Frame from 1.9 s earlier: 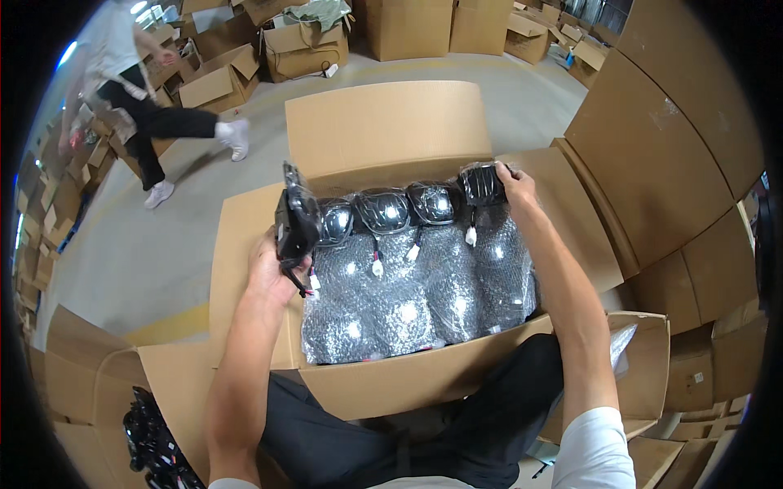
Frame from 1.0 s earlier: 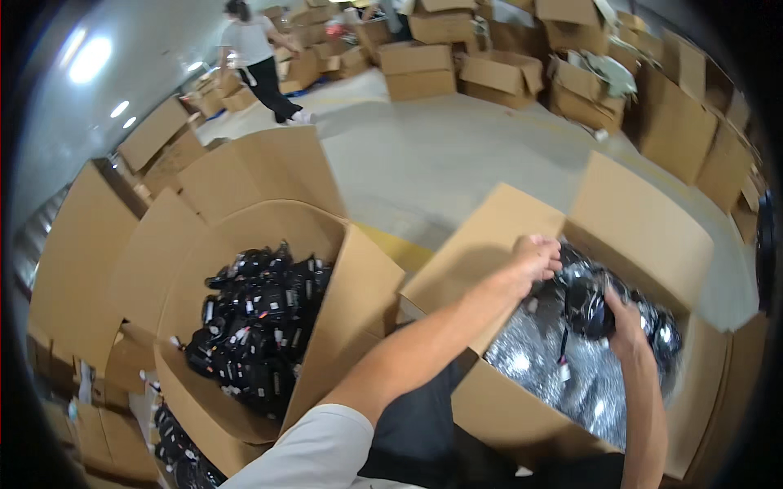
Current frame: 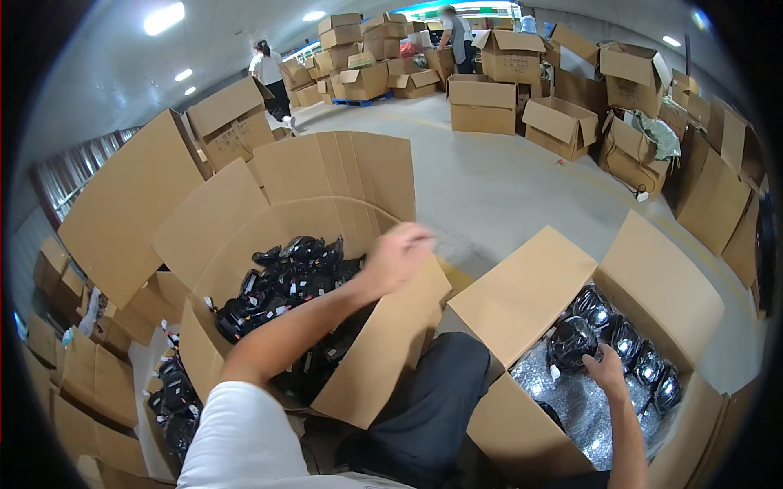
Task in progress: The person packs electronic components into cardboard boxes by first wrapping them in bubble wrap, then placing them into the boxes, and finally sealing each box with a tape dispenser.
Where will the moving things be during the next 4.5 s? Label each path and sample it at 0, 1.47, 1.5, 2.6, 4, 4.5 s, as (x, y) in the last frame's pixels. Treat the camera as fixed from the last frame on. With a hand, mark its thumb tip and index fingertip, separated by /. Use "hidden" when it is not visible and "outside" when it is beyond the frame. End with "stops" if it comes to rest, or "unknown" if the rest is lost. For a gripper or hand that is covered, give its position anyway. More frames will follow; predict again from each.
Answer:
black film-wrapped electronic module: hidden (315, 265) (323, 263) (612, 362) (604, 369) (604, 369)
black film-wrapped electronic module: hidden (280, 281) (281, 278) (616, 299) (614, 336) (657, 373)
left hand: (429, 248)/(431, 242) (287, 277)/(286, 255) (287, 270)/(288, 246) (609, 269)/(612, 283) (616, 306)/(616, 326) (597, 388)/(594, 380)
right hand: (588, 358)/(598, 349) (606, 401)/(613, 389) (607, 397)/(614, 384) (624, 367)/(620, 371) (616, 374)/(634, 362) (674, 363)/(661, 362)

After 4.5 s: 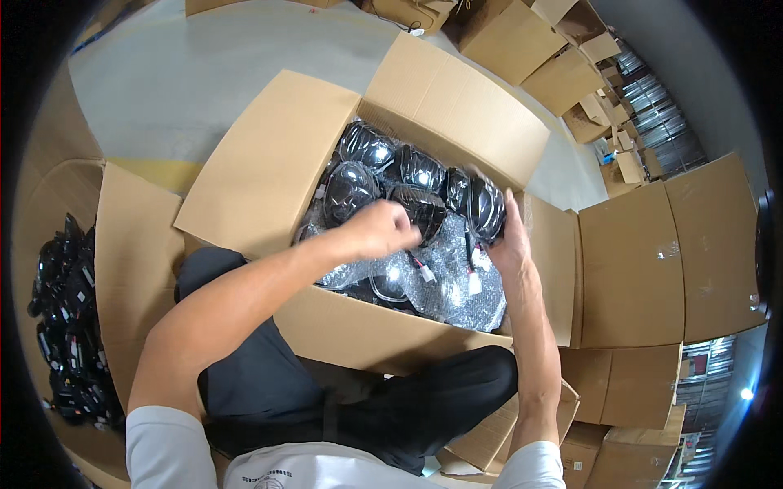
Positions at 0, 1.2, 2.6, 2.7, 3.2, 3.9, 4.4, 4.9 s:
black film-wrapped electronic module: (486, 208) (470, 243) hidden hidden (465, 244) stops
black film-wrapped electronic module: hidden hidden (479, 264) (468, 265) (407, 253) (462, 241) (335, 252) (353, 243)
black film-wrapped electronic module: hidden hidden (579, 213) (566, 209) (502, 257) (500, 261) stops
left hand: (413, 243)/(405, 234) (97, 346)/(78, 327) (484, 239)/(485, 218) (475, 239)/(475, 222) (421, 215)/(425, 204) (356, 265)/(352, 251) (295, 225)/(294, 220) (161, 187)/(167, 176)
right hand: (506, 194)/(486, 194) (484, 235)/(494, 228) (575, 251)/(549, 199) (574, 244)/(547, 203) (512, 256)/(528, 254) (474, 211)/(459, 212) (350, 236)/(372, 223) (364, 260)/(381, 220)

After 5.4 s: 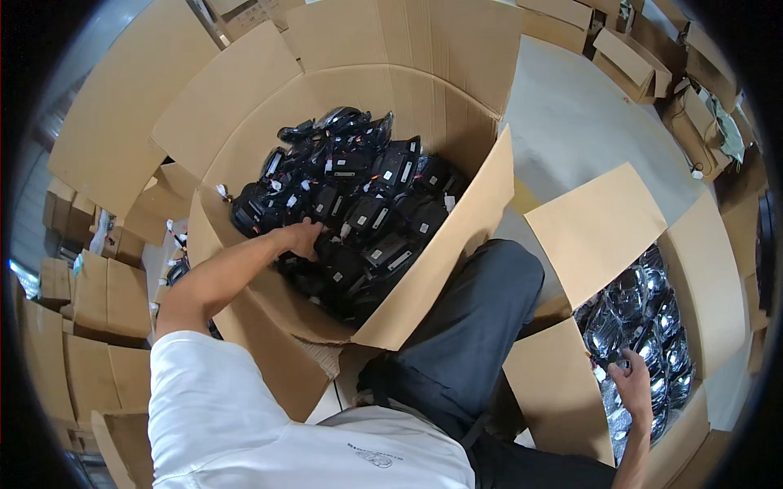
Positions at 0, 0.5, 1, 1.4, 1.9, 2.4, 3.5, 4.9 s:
black film-wrapped electronic module: hidden (427, 100) (751, 325) (645, 377) (622, 373) stops
black film-wrapped electronic module: hidden hidden hidden hidden hidden (362, 160) (631, 421) (629, 418)
left hand: (315, 260)/(320, 222) (383, 78)/(414, 60) (654, 288)/(675, 199) (383, 125)/(381, 121) (287, 224)/(277, 213) (366, 131)/(388, 107) (358, 172)/(354, 162) (454, 80)/(515, 110)
right hand: (613, 370)/(625, 353) (600, 355)/(619, 316) (729, 370)/(740, 345) (667, 369)/(662, 362) (636, 374)/(645, 364) (656, 363)/(675, 335) (635, 429)/(647, 420) (658, 395)/(704, 344)

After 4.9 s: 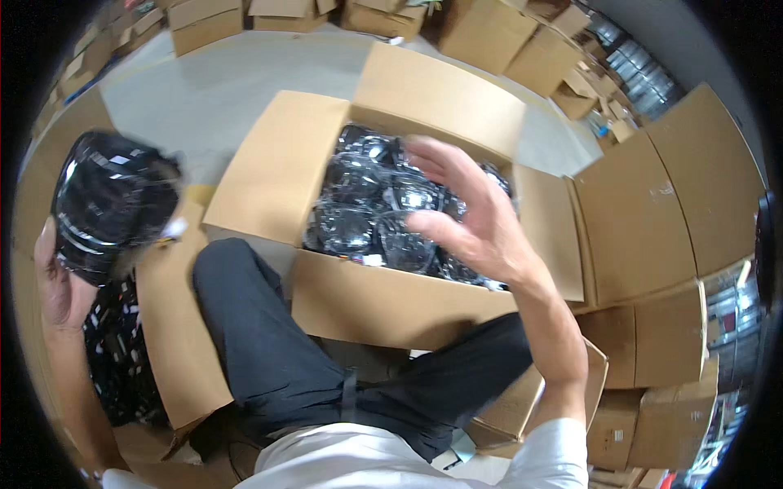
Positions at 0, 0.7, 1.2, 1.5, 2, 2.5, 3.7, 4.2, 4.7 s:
black film-wrapped electronic module: (116, 205) (518, 275) (505, 265) (517, 271) stops
clear bubble wrap sheet: hidden hidden hidden hidden hidden (569, 371) (569, 371) (560, 372) (681, 294)
left hand: (56, 212)/(100, 181) (204, 142)/(224, 157) (324, 279)/(326, 258) (347, 271)/(348, 247) (192, 293)/(186, 271) (257, 339)/(217, 313) (362, 273)/(361, 240) (351, 273)/(349, 247) (451, 294)/(451, 272)
right hand: (414, 232)/(428, 149) (523, 265)/(533, 258) (492, 275)/(503, 251) (473, 299)/(479, 270) (464, 287)/(459, 260) (502, 333)/(517, 315) (573, 388)/(570, 391) (539, 392)/(538, 397) (676, 336)/(671, 331)

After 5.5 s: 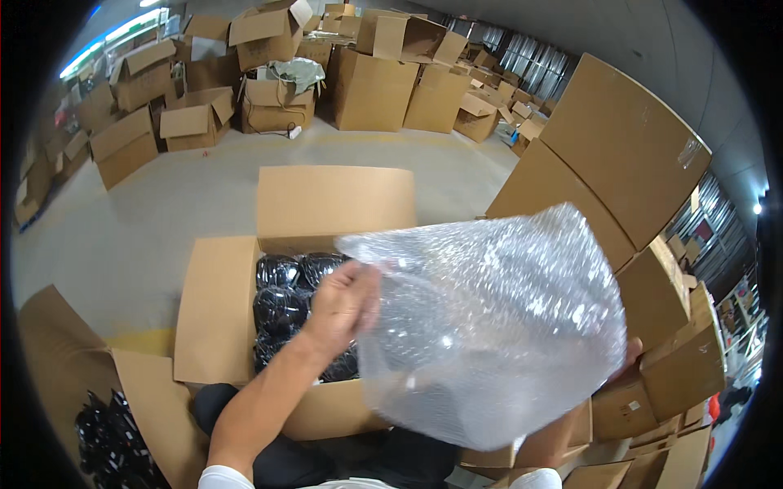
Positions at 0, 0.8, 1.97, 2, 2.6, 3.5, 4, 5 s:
clear bubble wrap sheet: (489, 324) (358, 325) (317, 301) (318, 299) (335, 234) (349, 243) (338, 246) (345, 224)
left hand: (380, 266)/(388, 276) (205, 264)/(222, 268) (154, 246)/(159, 242) (161, 239)/(165, 233) (263, 180)/(256, 172) (317, 235)/(312, 224) (238, 259)/(233, 232) (131, 432)/(123, 430)
right hand: (619, 345)/(602, 309) (462, 295)/(429, 295) (457, 270)/(460, 248) (459, 256)/(465, 233) (417, 196)/(424, 196) (382, 225)/(394, 223) (379, 229)/(391, 222) (410, 322)/(414, 311)

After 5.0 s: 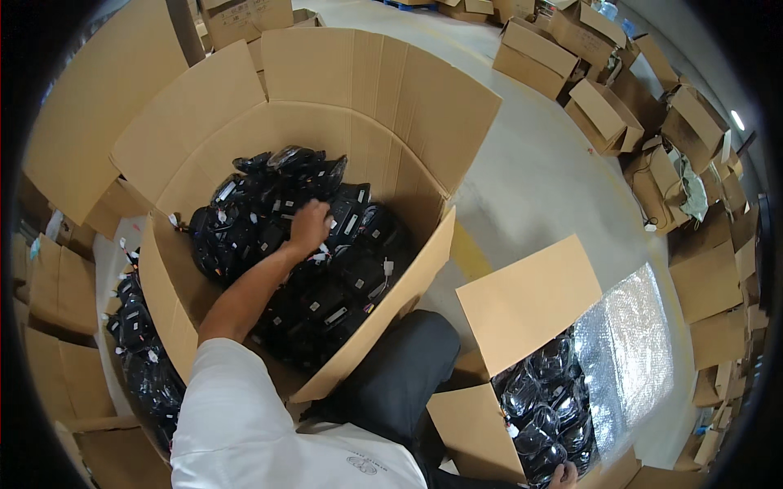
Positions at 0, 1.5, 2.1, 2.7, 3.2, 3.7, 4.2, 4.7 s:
black film-wrapped electronic module: hidden (609, 371) (543, 453) (572, 333) (584, 340) stops
black film-wrapped electronic module: hidden (570, 422) (527, 430) (564, 304) (595, 345) (588, 365) (601, 372) (601, 372)
left hand: (331, 220)/(326, 209) (588, 395)/(603, 365) (538, 419)/(543, 415) (556, 279)/(556, 272) (579, 335)/(582, 325) (592, 204)/(590, 186) (344, 222)/(333, 205) (349, 182)/(362, 171)
right hand: (561, 464)/(568, 460) (630, 412)/(670, 382) (555, 474)/(576, 438) (583, 345)/(578, 355) (567, 357)/(586, 342) (573, 370)/(581, 367) (615, 411)/(607, 414) (596, 426)/(594, 424)

